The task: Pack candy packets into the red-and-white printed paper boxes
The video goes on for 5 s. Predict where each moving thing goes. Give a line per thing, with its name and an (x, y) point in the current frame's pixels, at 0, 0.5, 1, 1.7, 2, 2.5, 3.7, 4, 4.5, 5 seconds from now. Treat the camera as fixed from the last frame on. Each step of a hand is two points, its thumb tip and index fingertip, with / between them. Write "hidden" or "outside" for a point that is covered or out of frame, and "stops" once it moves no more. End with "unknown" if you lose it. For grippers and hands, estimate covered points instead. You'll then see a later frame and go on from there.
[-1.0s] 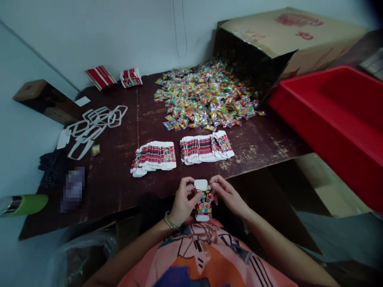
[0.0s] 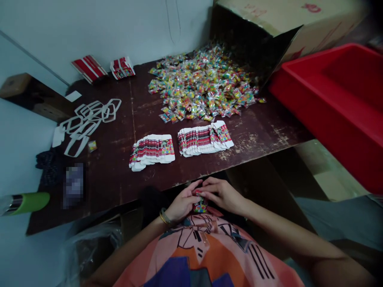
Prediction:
red-and-white printed paper box: (200, 205) (186, 202) (195, 168) (196, 183) (196, 180) (202, 179) hidden hidden hidden hidden
red-and-white printed paper box: (223, 135) (223, 135) (223, 135) (223, 135) (223, 135) (223, 135) (221, 128) (196, 165) (206, 190) (207, 194)
small clear candy packet: hidden (237, 109) (220, 150) hidden hidden hidden hidden hidden hidden hidden
left hand: (201, 201)/(204, 180) (182, 206)/(188, 201) (203, 173)/(200, 167) (204, 190)/(204, 179) (193, 168)/(203, 177) (201, 179)/(206, 177) (209, 171)/(213, 169) (203, 164)/(207, 157) (214, 194)/(211, 189) (207, 186)/(205, 179)
right hand: (203, 195)/(196, 193) (236, 115)/(234, 110) (224, 144)/(224, 143) (204, 180)/(201, 179) (207, 173)/(199, 171) (203, 177)/(198, 176) (228, 142)/(222, 139) (209, 177)/(203, 174) (206, 186)/(207, 185) (214, 178)/(210, 180)

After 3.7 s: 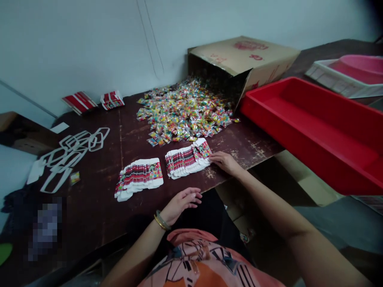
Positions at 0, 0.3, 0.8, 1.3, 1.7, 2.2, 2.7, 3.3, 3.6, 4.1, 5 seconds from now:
red-and-white printed paper box: (205, 150) (183, 189) (192, 216) (195, 219) (192, 232) (187, 232) (187, 233) (170, 202) (184, 191) (184, 196) (187, 197)
small clear candy packet: hidden hidden hidden hidden hidden hidden hidden (211, 136) (209, 135) (189, 181) hidden
left hand: (195, 194)/(200, 191) (189, 188)/(193, 179) (201, 218)/(199, 213) (195, 210)/(193, 202) (191, 218)/(189, 205) (187, 217)/(194, 206) (188, 232)/(194, 207) (172, 212)/(167, 205) (185, 195)/(186, 186) (192, 202)/(191, 188) (187, 198)/(191, 196)
right hand: (212, 162)/(207, 160) (196, 200)/(190, 198) (192, 211)/(194, 209) (201, 201)/(199, 203) (195, 220)/(191, 214) (187, 213)/(186, 221) (192, 231)/(182, 229) (215, 138)/(211, 136) (211, 137)/(208, 135) (192, 181)/(192, 180) (187, 198)/(185, 194)

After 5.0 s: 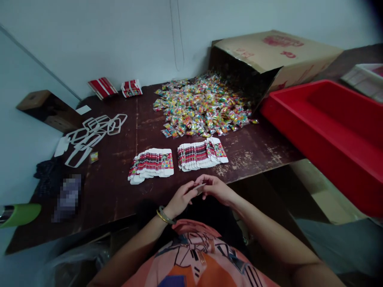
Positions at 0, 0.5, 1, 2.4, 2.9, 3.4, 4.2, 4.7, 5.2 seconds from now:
red-and-white printed paper box: (199, 189) (204, 188) (225, 199) hidden hidden hidden hidden hidden hidden
red-and-white printed paper box: (218, 150) (218, 150) (218, 150) (212, 199) (207, 207) (202, 214) (191, 231) (196, 191) (199, 161)
left hand: (198, 189)/(202, 189) (201, 188)/(208, 187) (210, 190)/(217, 186) unknown
right hand: (198, 190)/(196, 186) (205, 190)/(199, 184) (221, 187)/(214, 186) (219, 212)/(214, 209) unknown

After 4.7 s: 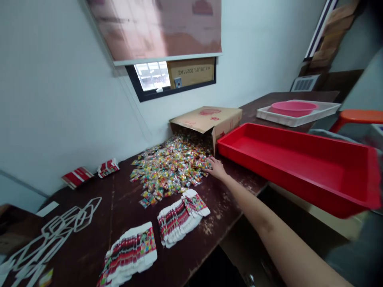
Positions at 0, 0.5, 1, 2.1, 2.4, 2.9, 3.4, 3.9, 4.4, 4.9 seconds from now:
red-and-white printed paper box: (184, 274) (179, 222) (188, 203) (138, 234) (153, 243) (190, 221) (211, 222) hidden hidden hidden
red-and-white printed paper box: (197, 203) (197, 203) (197, 203) (197, 203) (197, 203) (197, 203) (197, 203) (191, 217) (187, 236) (192, 236)
small clear candy packet: hidden (203, 173) (192, 195) hidden hidden hidden hidden hidden hidden hidden
left hand: (168, 254)/(175, 255) (183, 228)/(185, 219) (196, 212)/(195, 203) (153, 235)/(161, 230) (163, 239)/(174, 230) (195, 231)/(203, 228) (195, 224)/(201, 220) (182, 211)/(191, 214) (193, 232)/(194, 228) (188, 225)/(184, 215)
right hand: (206, 169)/(205, 161) (207, 174)/(202, 169) (193, 198)/(193, 200) (150, 232)/(147, 234) (165, 230)/(162, 229) (198, 227)/(196, 223) (212, 222)/(209, 223) (200, 221)/(195, 219) (187, 225)/(192, 228) (195, 213)/(197, 219)

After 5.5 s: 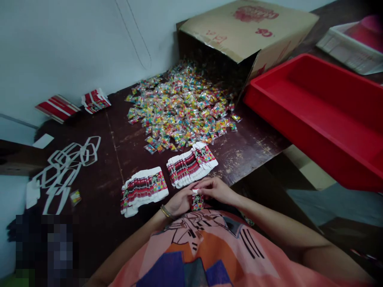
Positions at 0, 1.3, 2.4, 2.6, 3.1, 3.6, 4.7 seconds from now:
red-and-white printed paper box: (197, 201) (191, 175) (200, 179) (198, 179) (200, 190) hidden hidden
red-and-white printed paper box: (206, 155) (206, 155) (206, 155) (206, 155) (206, 155) (205, 153) (201, 192)
left hand: (197, 193)/(204, 183) (195, 177)/(195, 168) (198, 179)/(203, 177) (199, 179)/(203, 178) (204, 185)/(209, 179) (202, 175)/(205, 174) (199, 183)/(193, 173)
right hand: (198, 192)/(195, 192) (218, 158)/(212, 156) (201, 180)/(196, 173) (199, 181)/(193, 180) (208, 183)/(201, 176) (214, 163)/(209, 162) (206, 179)/(205, 177)

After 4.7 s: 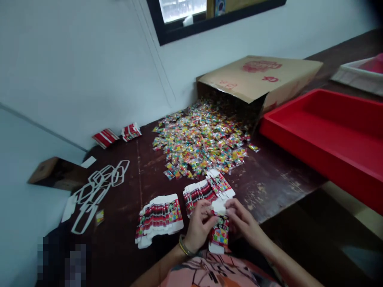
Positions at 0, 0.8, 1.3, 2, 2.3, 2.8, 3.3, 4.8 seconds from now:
red-and-white printed paper box: (220, 229) (218, 244) (220, 245) (208, 206) (218, 210) (214, 213) stops
small clear candy packet: hidden hidden hidden (252, 166) (246, 184) (221, 217) hidden hidden
left hand: (218, 217)/(211, 205) (213, 234)/(219, 215) (220, 241)/(221, 218) (210, 212)/(210, 205) (224, 212)/(221, 203) (220, 218)/(217, 206) (209, 200)/(221, 208) (219, 217)/(225, 204)
right hand: (225, 213)/(224, 211) (214, 227)/(209, 229) (222, 243)/(211, 240) (252, 178)/(252, 168) (246, 200)/(244, 186) (226, 216)/(224, 212) (223, 202)/(219, 193) (220, 207)/(216, 205)

